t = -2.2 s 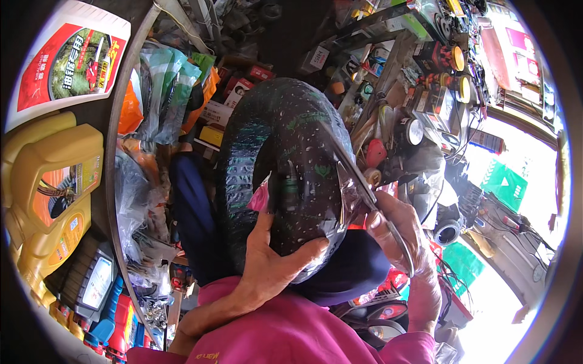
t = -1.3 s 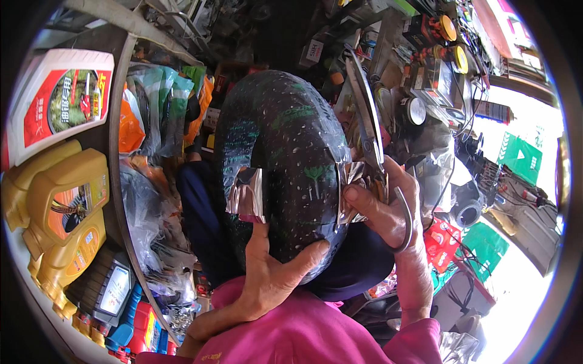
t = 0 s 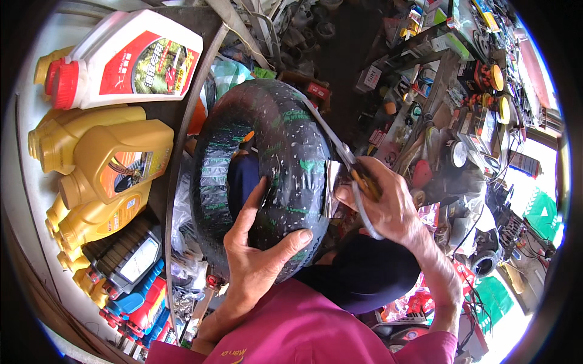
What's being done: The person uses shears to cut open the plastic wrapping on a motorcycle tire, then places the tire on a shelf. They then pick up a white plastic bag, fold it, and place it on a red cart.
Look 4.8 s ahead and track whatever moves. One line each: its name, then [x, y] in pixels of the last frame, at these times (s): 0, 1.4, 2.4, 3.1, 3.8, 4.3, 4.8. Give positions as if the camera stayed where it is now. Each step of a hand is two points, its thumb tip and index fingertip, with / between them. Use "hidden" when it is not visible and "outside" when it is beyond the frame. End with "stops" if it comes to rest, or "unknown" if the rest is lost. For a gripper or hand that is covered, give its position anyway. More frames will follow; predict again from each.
black plastic-wrapped motorcycle tire: [264, 177] [270, 183] [265, 188] [266, 190] [270, 191] [278, 192] [278, 189]
large metal shears: [346, 161] [327, 239] [333, 175] [344, 187] [325, 201] [378, 202] [366, 205]
left hand: [309, 236]/[272, 185] [314, 247]/[288, 206] [304, 256]/[273, 208] [277, 233]/[261, 210] [291, 241]/[277, 217] [283, 238]/[268, 217] [294, 231]/[270, 211]
right hand: [337, 198]/[356, 171] [307, 279]/[341, 248] [294, 216]/[347, 180] [310, 211]/[329, 195] [315, 231]/[337, 207] [342, 212]/[354, 209] [326, 209]/[341, 207]

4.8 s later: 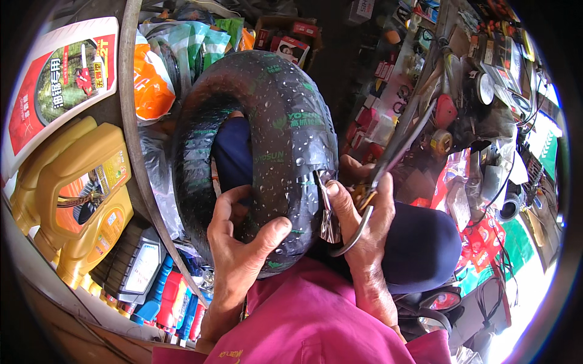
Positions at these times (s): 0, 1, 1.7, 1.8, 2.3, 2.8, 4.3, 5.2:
black plastic-wrapped motorcycle tire: [257, 164] [253, 161] [255, 157] [256, 157] [256, 157] [249, 172] stops
large metal shears: [384, 168] [381, 167] [349, 260] [350, 259] [355, 261] [382, 199] [331, 227] [333, 222]
left hand: [286, 220]/[255, 192] [304, 186]/[313, 166] [307, 163]/[313, 153] [307, 161]/[314, 152] [304, 160]/[315, 155] [290, 190]/[304, 182] [283, 211]/[301, 191] [280, 197]/[301, 179]
right hand: [329, 182]/[350, 173] [355, 184]/[361, 177] [389, 272]/[329, 290] [394, 265]/[332, 294] [343, 301]/[362, 272] [413, 232]/[389, 167] [358, 192]/[332, 186] [360, 172]/[330, 173]

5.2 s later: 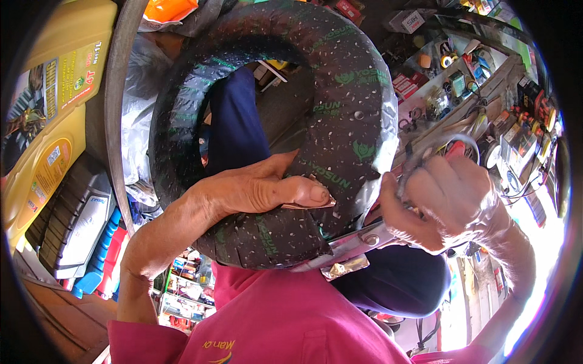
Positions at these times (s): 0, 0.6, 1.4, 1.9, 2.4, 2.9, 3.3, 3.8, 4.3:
black plastic-wrapped motorcycle tire: [273, 135] [280, 126] [305, 109] [345, 93] [330, 68] [328, 72] [320, 83] [321, 103] [316, 100]
large metal shears: [373, 238] [383, 242] [392, 251] [386, 258] [335, 259] [331, 198] [353, 239] [435, 182] [390, 243]
left hand: [330, 193]/[328, 168] [325, 163]/[329, 163] [356, 108]/[359, 127] [403, 67]/[393, 67] [396, 52]/[400, 72] [361, 128]/[360, 97] [375, 168]/[366, 95] [345, 196]/[353, 116] [330, 197]/[325, 92]
right hand: [415, 193]/[394, 186] [428, 188]/[429, 189] [377, 262]/[437, 224] [343, 286]/[415, 259] [309, 273]/[383, 249] [328, 220]/[390, 202] [339, 239]/[388, 237] [399, 178]/[412, 185] [330, 294]/[386, 244]

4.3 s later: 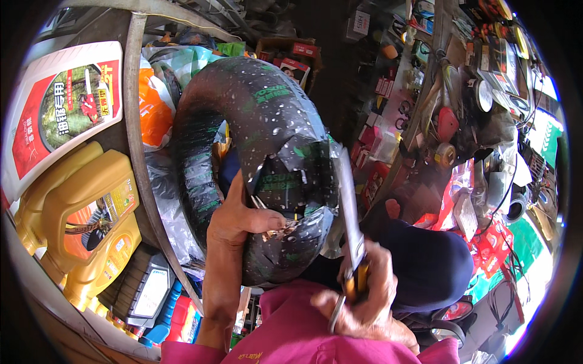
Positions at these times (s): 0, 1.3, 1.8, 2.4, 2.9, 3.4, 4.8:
black plastic-wrapped motorcycle tire: [255, 168] [254, 168] [251, 169] [262, 169] [271, 169] [266, 165] [286, 167]
large metal shears: [354, 246] [342, 241] [340, 224] [343, 229] [349, 227] [361, 259] [351, 152]
left hand: [279, 227]/[271, 155] [300, 212]/[291, 143] [310, 217]/[291, 145] [311, 215]/[296, 149] [309, 177]/[299, 147] [295, 179]/[289, 147] [294, 169]/[295, 153]
right hand: [306, 297]/[355, 248] [309, 278]/[361, 232] [305, 269]/[356, 220] [375, 236]/[324, 254] [392, 230]/[322, 254] [403, 251]/[332, 292] [325, 188]/[342, 167]

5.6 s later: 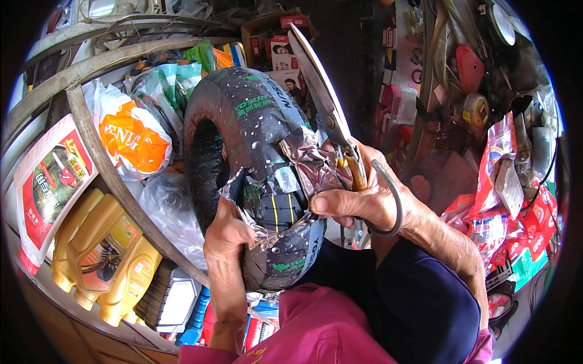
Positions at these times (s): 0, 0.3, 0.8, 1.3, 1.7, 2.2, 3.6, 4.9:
black plastic-wrapped motorcycle tire: [258, 177] [254, 176] [252, 180] [254, 181] [263, 178] [263, 174] [243, 185] [247, 181]
large metal shears: [341, 138] [340, 132] [336, 131] [330, 162] [343, 156] [346, 147] [306, 141] [341, 126]
left hand: [261, 224]/[251, 154] [267, 210]/[254, 149] [266, 191]/[265, 152] [251, 199]/[252, 161] [249, 197]/[251, 159] [249, 192]/[250, 158] [274, 210]/[265, 151] [271, 231]/[256, 152]
right hand: [313, 207]/[321, 166] [313, 203]/[320, 166] [316, 198]/[336, 143] [308, 216]/[316, 191] [323, 210]/[315, 176] [325, 204]/[317, 171] [323, 192]/[334, 156] [323, 193]/[324, 158]

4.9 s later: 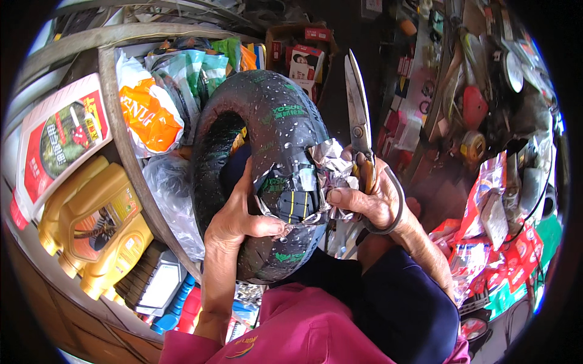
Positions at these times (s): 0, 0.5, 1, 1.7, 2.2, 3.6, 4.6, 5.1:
black plastic-wrapped motorcycle tire: [262, 175] [193, 156] [251, 112] [289, 98] [272, 159] [320, 139] [292, 157] [293, 142]
large metal shears: [361, 141] hidden hidden [171, 196] [519, 95] [510, 103] stops
left hand: [278, 223]/[271, 151] [220, 226]/[215, 103] [232, 173]/[253, 103] [248, 167]/[262, 136] [223, 202]/[249, 157] [250, 197]/[265, 148] [222, 114]/[270, 100] [225, 93]/[258, 85]
right hand: [330, 197]/[335, 167] [292, 133]/[320, 75] [228, 80]/outside [258, 188]/[267, 146] [505, 113]/[516, 104] [331, 186]/[323, 169] [353, 158]/[321, 154] [299, 210]/[316, 149]

